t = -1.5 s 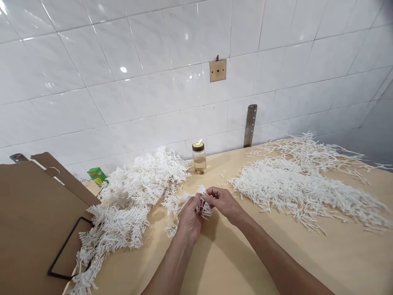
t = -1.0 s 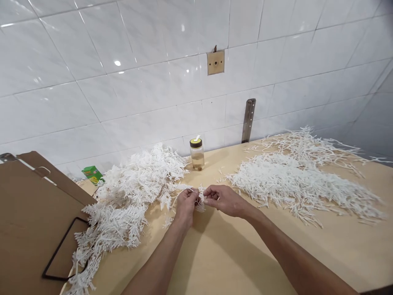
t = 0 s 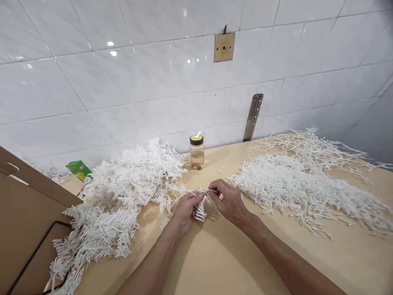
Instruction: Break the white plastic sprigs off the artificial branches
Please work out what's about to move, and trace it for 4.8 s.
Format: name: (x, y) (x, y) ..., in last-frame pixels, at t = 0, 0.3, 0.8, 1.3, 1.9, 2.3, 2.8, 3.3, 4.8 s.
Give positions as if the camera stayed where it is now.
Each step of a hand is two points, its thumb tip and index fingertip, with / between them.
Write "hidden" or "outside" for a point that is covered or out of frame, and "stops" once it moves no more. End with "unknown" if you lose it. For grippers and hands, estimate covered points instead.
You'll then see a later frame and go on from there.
white plastic branch: (190, 199) (188, 198) (194, 205) (192, 205) (194, 206) (196, 206) (196, 207) (192, 206) (190, 204)
left hand: (204, 194)/(203, 199) (204, 195)/(202, 201) (213, 205)/(211, 209) (212, 204)/(211, 210) (215, 207)/(213, 213) (215, 206)/(212, 212) (215, 209)/(211, 215) (210, 210)/(206, 217) (207, 201)/(206, 208)
right hand: (210, 191)/(209, 193) (215, 196)/(211, 192) (214, 192)/(214, 205) (212, 199)/(215, 206) (234, 183)/(233, 183) (216, 203)/(215, 208) (215, 205)/(218, 210) (216, 199)/(217, 206) (211, 205)/(216, 210)

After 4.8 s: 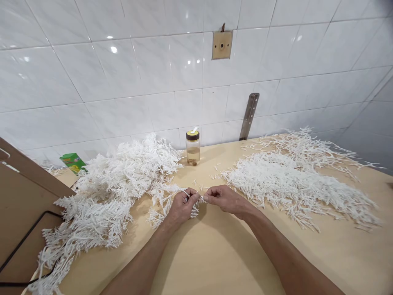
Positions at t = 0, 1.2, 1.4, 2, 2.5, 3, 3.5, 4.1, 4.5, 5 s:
right hand: (204, 197)/(209, 203) (200, 194)/(205, 199) (200, 191)/(204, 198) (198, 196)/(202, 201) (200, 195)/(206, 203) (201, 194)/(204, 199) (228, 180)/(228, 181) (204, 195)/(205, 201) (217, 188)/(215, 192) (201, 192)/(201, 197)

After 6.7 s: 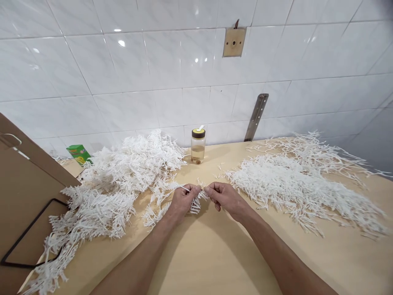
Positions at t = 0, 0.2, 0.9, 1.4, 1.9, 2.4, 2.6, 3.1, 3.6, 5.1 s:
left hand: (202, 187)/(199, 195) (206, 190)/(200, 198) (206, 193)/(203, 198) (206, 191)/(204, 198) (207, 192)/(203, 197) (206, 191)/(203, 198) (205, 190)/(200, 199) (201, 188)/(195, 197) stops
right hand: (205, 189)/(210, 197) (207, 189)/(211, 196) (209, 192)/(209, 198) (209, 192)/(211, 196) (212, 189)/(212, 198) (210, 189)/(213, 196) (210, 190)/(212, 195) (234, 178)/(234, 175) (205, 190)/(207, 194) (203, 190)/(204, 195)

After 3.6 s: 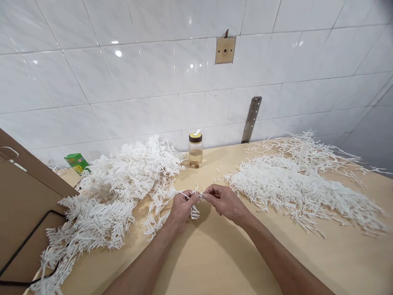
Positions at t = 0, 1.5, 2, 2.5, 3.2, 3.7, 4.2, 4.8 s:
white plastic branch: (184, 197) (182, 196) (180, 195) (180, 195) (182, 196) (177, 194) (181, 194) (175, 192)
left hand: (201, 192)/(198, 199) (199, 192)/(197, 197) (196, 192)/(192, 203) (196, 188)/(195, 196) (200, 192)/(195, 200) (190, 185)/(187, 195) (196, 189)/(192, 197) (190, 186)/(186, 197)
right hand: (204, 194)/(206, 199) (202, 194)/(204, 200) (202, 200)/(203, 205) (224, 183)/(224, 181) (201, 196)/(204, 202) (202, 198)/(200, 203) (199, 193)/(199, 195) (194, 207)/(191, 214)

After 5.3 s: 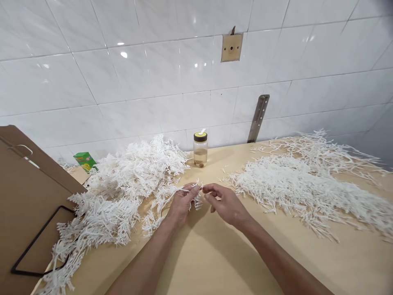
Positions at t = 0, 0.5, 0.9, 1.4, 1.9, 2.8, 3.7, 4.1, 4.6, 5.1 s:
white plastic branch: (185, 193) (185, 194) (184, 194) (183, 194) (190, 199) (188, 195) (191, 197) (193, 200) (192, 196) (189, 199)
left hand: (200, 187)/(201, 191) (200, 187)/(202, 192) (199, 187)/(196, 197) (191, 181)/(201, 186) (197, 183)/(208, 181) (211, 195)/(204, 203) (210, 194)/(201, 206) (213, 198)/(204, 208) (208, 194)/(203, 201) (210, 197)/(204, 207)
right hand: (209, 194)/(205, 192) (197, 197)/(198, 200) (201, 197)/(203, 204) (233, 182)/(233, 181) (203, 197)/(208, 205) (209, 194)/(210, 192) (215, 191)/(212, 196) (230, 186)/(224, 186) (207, 195)/(207, 200) (229, 186)/(227, 187)

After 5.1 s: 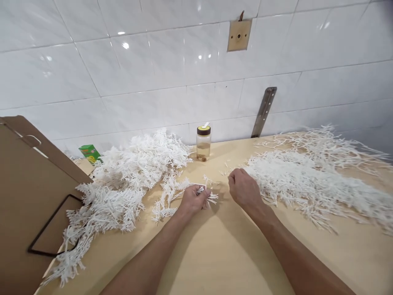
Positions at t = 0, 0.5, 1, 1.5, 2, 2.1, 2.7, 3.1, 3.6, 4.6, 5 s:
white plastic branch: (193, 190) (195, 189) (196, 190) (195, 189) (195, 188) (195, 188) (192, 187) (191, 186) (192, 187) (190, 185) (185, 183)
left hand: (215, 189)/(208, 198) (212, 186)/(209, 191) (212, 188)/(209, 196) (208, 188)/(204, 197) (209, 187)/(205, 196) (209, 187)/(205, 195) (205, 184)/(200, 193) (208, 182)/(202, 192) (207, 183)/(201, 192) (204, 181)/(200, 189) (198, 177)/(196, 185)
right hand: (234, 179)/(232, 180) (212, 191)/(213, 197) (214, 190)/(214, 193) (214, 191)/(210, 194) (233, 179)/(231, 179) (230, 179)/(228, 178) (210, 194)/(208, 200) (231, 180)/(230, 179) (211, 191)/(211, 196) (208, 190)/(207, 194) (204, 201)/(204, 206)

